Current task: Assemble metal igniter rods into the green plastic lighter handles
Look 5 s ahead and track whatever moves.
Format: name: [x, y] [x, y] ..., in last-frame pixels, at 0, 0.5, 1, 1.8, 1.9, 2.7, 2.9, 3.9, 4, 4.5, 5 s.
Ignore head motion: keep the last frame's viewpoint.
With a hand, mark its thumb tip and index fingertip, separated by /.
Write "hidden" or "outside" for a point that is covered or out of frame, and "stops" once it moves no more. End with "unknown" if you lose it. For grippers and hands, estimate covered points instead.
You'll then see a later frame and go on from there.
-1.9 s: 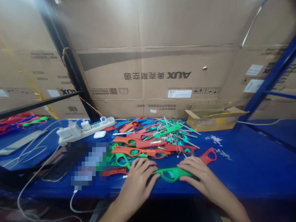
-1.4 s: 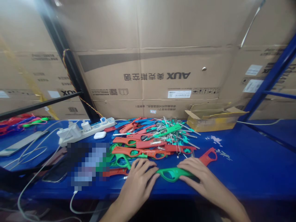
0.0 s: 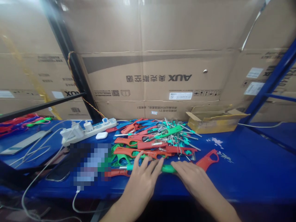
green lighter with metal rod: [163, 168] [170, 171] [172, 167] [168, 172] [169, 173] [168, 174] [164, 167] [163, 176] [163, 175] [159, 175] [158, 175]
left hand: [158, 168]/[164, 160] [165, 170]/[169, 166] [143, 163]/[146, 158] [161, 171]/[164, 166] [161, 171]/[165, 166] [161, 172]/[164, 168] [155, 170]/[156, 168] [173, 187]/[176, 174] [173, 186]/[176, 174] [166, 180]/[171, 172] [165, 178]/[170, 171]
right hand: [181, 169]/[171, 165] [167, 172]/[175, 170] [174, 172]/[180, 170] [170, 171]/[177, 174] [170, 171]/[177, 174] [171, 179]/[176, 172] [176, 172]/[175, 164] [233, 161]/[237, 161] [233, 161]/[235, 161] [232, 161]/[233, 164] unknown

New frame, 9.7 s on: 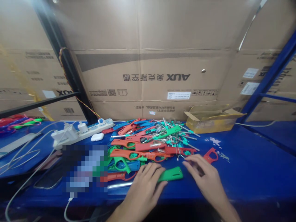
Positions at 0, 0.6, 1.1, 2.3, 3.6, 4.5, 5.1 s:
small screwdriver with translucent purple handle: [194, 165] [195, 166] [211, 159] [205, 164] [193, 158] [192, 157] [189, 158]
right hand: [185, 164]/[185, 163] [187, 162]/[192, 165] [201, 156]/[203, 156] [194, 164]/[202, 153] [188, 160]/[188, 150] [188, 156]/[184, 147] [193, 159]/[188, 150]

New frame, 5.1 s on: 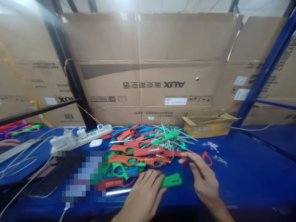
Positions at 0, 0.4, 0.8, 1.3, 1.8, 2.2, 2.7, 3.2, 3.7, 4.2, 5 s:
right hand: [190, 164]/[185, 153] [189, 164]/[185, 151] [189, 164]/[186, 152] [189, 166]/[186, 155] [186, 166]/[185, 154] [187, 167]/[186, 154] [186, 167]/[182, 155] [190, 165]/[185, 154] [190, 166]/[192, 152] [188, 167]/[188, 155] [189, 168]/[186, 158]

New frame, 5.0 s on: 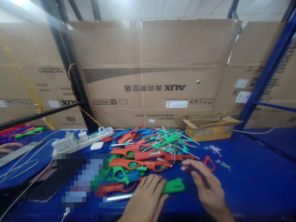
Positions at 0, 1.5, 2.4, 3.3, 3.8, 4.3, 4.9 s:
small screwdriver with translucent purple handle: [190, 168] [191, 166] [194, 170] [194, 170] [194, 170] [189, 170] [197, 171]
right hand: [191, 173]/[188, 162] [193, 169]/[188, 158] [192, 172]/[189, 162] [193, 175]/[193, 162] [194, 174]/[194, 162] [193, 173]/[189, 164] [200, 173]/[199, 165]

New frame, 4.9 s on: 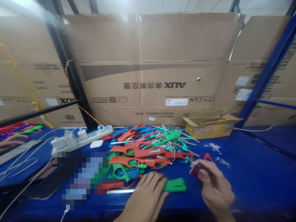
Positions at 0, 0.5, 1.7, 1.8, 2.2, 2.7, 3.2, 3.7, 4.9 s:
small screwdriver with translucent purple handle: [196, 168] [196, 167] [190, 166] [190, 166] [190, 167] [193, 167] [194, 167] [194, 167] [191, 165]
right hand: [199, 170]/[198, 163] [199, 168]/[197, 160] [193, 171]/[190, 160] [193, 170]/[191, 160] [192, 170]/[190, 159] [194, 170]/[194, 160] [191, 170]/[191, 161] [193, 171]/[194, 161] [191, 169]/[189, 157]

